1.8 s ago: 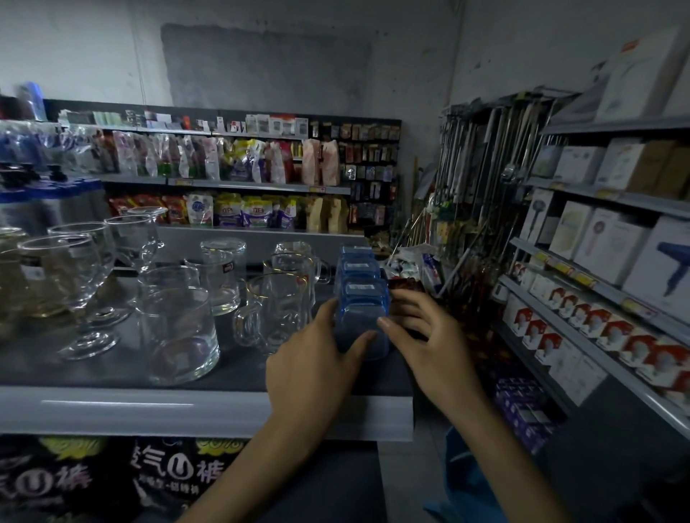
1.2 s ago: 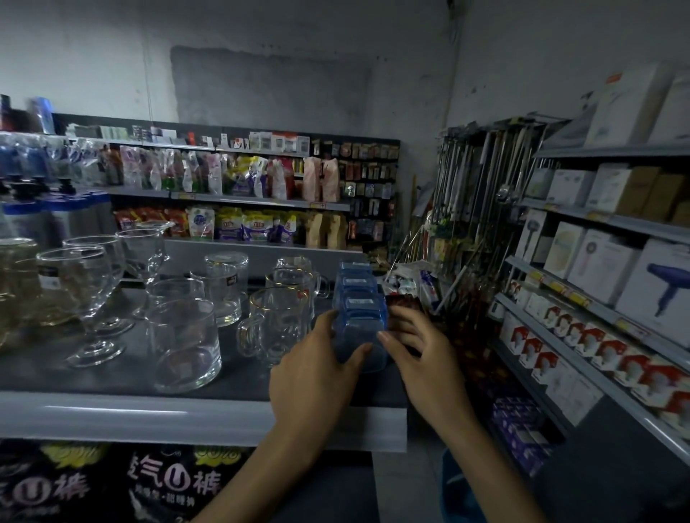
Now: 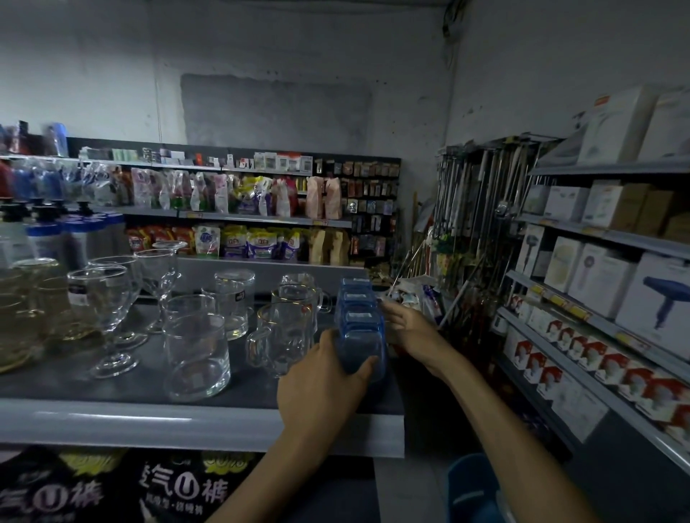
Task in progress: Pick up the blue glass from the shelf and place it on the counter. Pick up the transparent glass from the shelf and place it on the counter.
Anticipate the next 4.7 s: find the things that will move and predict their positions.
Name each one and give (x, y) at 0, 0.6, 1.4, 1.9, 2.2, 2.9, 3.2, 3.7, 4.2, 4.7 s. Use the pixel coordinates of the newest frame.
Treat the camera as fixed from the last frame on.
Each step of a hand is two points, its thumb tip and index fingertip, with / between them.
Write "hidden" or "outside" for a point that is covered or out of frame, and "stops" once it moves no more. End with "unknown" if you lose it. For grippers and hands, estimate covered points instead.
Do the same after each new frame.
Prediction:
gold-rimmed clear glass mug: (294, 307) (294, 307) (294, 307) (294, 307) (290, 304) (268, 231) (269, 211) (271, 223) (304, 237) (290, 278)
left hand: (376, 352)/(339, 324) (375, 352)/(340, 331) (369, 351)/(337, 327) (303, 339)/(286, 305) (293, 343)/(280, 323) (284, 258)/(250, 192) (300, 234)/(273, 163) (262, 184)/(273, 231) (277, 216)/(278, 231) (272, 280)/(285, 254)
right hand: (370, 330)/(368, 305) (373, 329)/(370, 306) (371, 344)/(382, 306) (318, 302)/(302, 282) (305, 316)/(298, 307) (301, 244)/(298, 229) (294, 222)/(287, 204) (282, 265)/(277, 186) (296, 254)/(309, 217) (279, 283)/(294, 262)

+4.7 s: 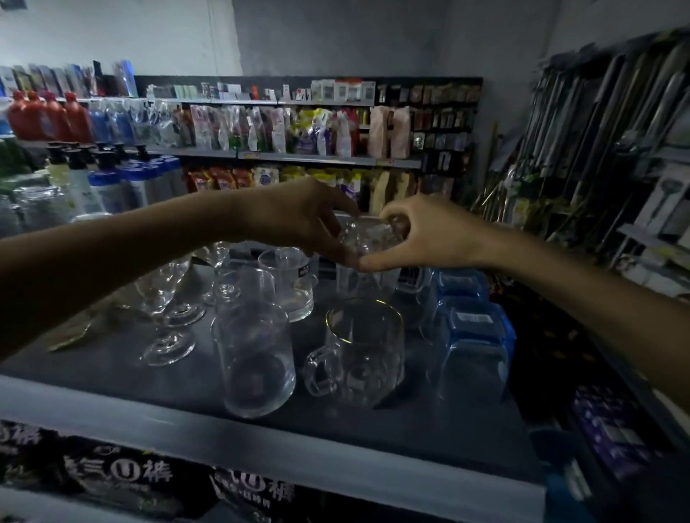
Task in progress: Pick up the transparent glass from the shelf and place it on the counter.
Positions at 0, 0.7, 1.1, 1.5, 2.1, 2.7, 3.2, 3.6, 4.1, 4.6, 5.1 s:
gold-rimmed clear glass mug: (369, 253) (371, 286) (369, 293) stops
left hand: (348, 259)/(362, 220) (351, 294)/(351, 279) (358, 249)/(361, 222) (363, 256)/(360, 247) (347, 253)/(358, 231) (357, 293)/(339, 280) (354, 290)/(347, 275) (360, 290)/(359, 265) (358, 288)/(353, 271) (356, 254)/(367, 228) (358, 256)/(366, 231)
right hand: (358, 266)/(375, 230) (357, 304)/(371, 260) (385, 242)/(381, 216) (376, 255)/(373, 231) (380, 242)/(379, 221) (371, 290)/(383, 275) (382, 283)/(382, 261) (377, 292)/(365, 246) (371, 293)/(366, 246) (382, 261)/(374, 226) (377, 259)/(375, 232)

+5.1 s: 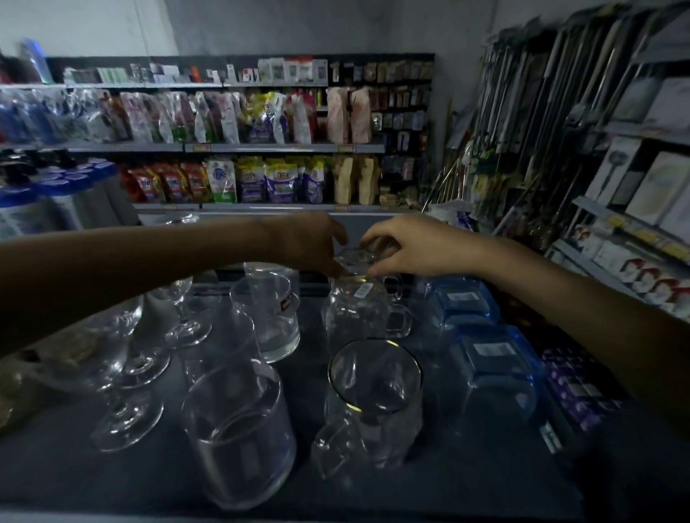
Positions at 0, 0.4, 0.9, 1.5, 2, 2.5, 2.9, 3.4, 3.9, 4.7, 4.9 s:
gold-rimmed clear glass mug: (373, 403) (373, 403) (373, 403) (373, 403) (368, 403) (368, 422) (335, 469) outside (376, 426) (371, 392) (367, 376)
left hand: (344, 270)/(348, 238) (332, 304)/(348, 266) (353, 312)/(347, 275) (319, 399)/(310, 323) (267, 463)/(251, 418) (242, 471)/(234, 417) outside outside outside/(339, 396) (397, 443)/(345, 353) (374, 411)/(334, 351)
right hand: (367, 273)/(359, 240) (374, 318)/(359, 267) (369, 320)/(358, 273) (368, 408)/(356, 348) (353, 456)/(366, 431) (344, 501)/(367, 510) outside outside outside/(429, 426) (387, 467)/(425, 376) (378, 439)/(412, 354)

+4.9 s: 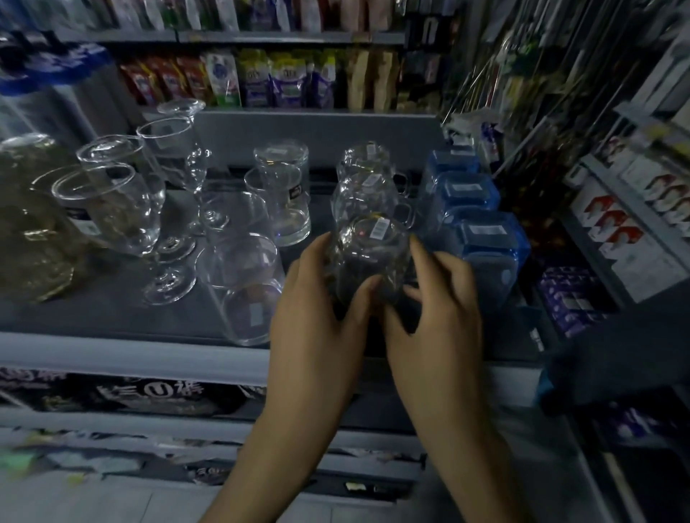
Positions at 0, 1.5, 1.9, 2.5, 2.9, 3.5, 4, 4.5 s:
gold-rimmed clear glass mug: (371, 259) (373, 245) (370, 247) (366, 249) (366, 251) (369, 254) stops
left hand: (374, 278)/(341, 229) (403, 269)/(334, 214) (397, 270)/(326, 214) (388, 272)/(329, 223) (391, 271)/(328, 222) (388, 270)/(326, 228) (390, 272)/(321, 228) (388, 272)/(323, 233)
right hand: (377, 303)/(412, 236) (342, 196)/(359, 158) (353, 204)/(367, 162) (370, 239)/(367, 188) (375, 239)/(366, 202) (348, 197)/(358, 167) (374, 150)/(379, 141) (362, 247)/(366, 202)

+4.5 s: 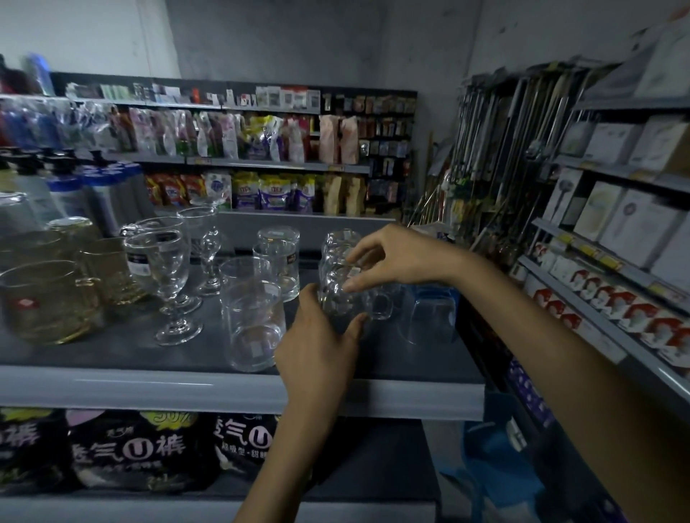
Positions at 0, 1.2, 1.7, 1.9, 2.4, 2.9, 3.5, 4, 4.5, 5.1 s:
gold-rimmed clear glass mug: (347, 295) (328, 298) stops
clear iridescent tumbler: (254, 326) (255, 326) (192, 331) (88, 356) (83, 315) (116, 313) (110, 316) stops
clear iridescent tumbler: (248, 279) (249, 279) (245, 282) (240, 296) (212, 305) (213, 325) (250, 321) (335, 308) (324, 330) (321, 335)
small clear glass with black label: (277, 270) (277, 270) (277, 270) (277, 270) (277, 270) (277, 270) (277, 270) (276, 267) (278, 269) (267, 249)
left hand: (363, 310)/(314, 283) (265, 328)/(245, 315) (196, 361)/(173, 356) (90, 398)/(58, 405) (93, 322)/(70, 321) (125, 314)/(103, 295) (168, 349)/(155, 321) (305, 282)/(245, 245) (294, 286)/(258, 278) (294, 259)/(256, 256)
right hand: (344, 288)/(346, 262) (276, 286)/(257, 280) (253, 306)/(258, 298) (244, 307)/(258, 303) (215, 324)/(230, 322) (212, 342)/(229, 341) (260, 340)/(282, 312) (324, 332)/(352, 304) (315, 359)/(357, 332) (306, 366)/(352, 336)

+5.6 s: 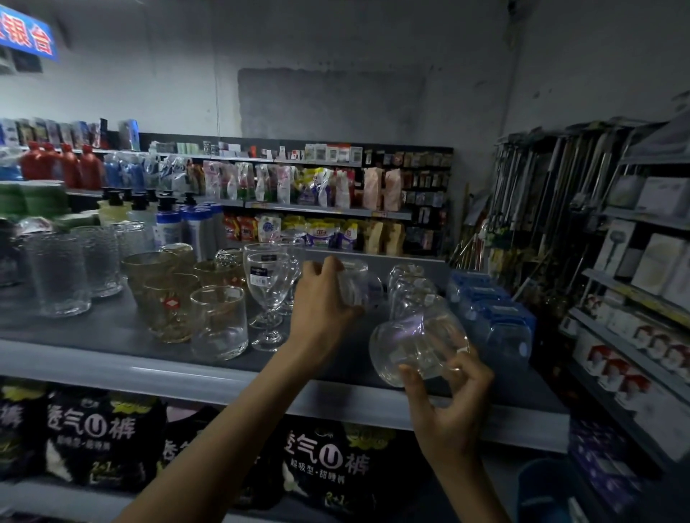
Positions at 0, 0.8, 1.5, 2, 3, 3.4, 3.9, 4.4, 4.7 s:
left hand: (366, 312)/(342, 270) (373, 306)/(334, 261) (378, 321)/(327, 291) (375, 314)/(323, 288) (363, 307)/(322, 288) (361, 310)/(318, 290) (357, 312)/(323, 295) stops
right hand: (407, 370)/(445, 348) (412, 365)/(447, 345) (408, 365)/(445, 340) (402, 364)/(439, 337) (396, 362)/(432, 337) stops

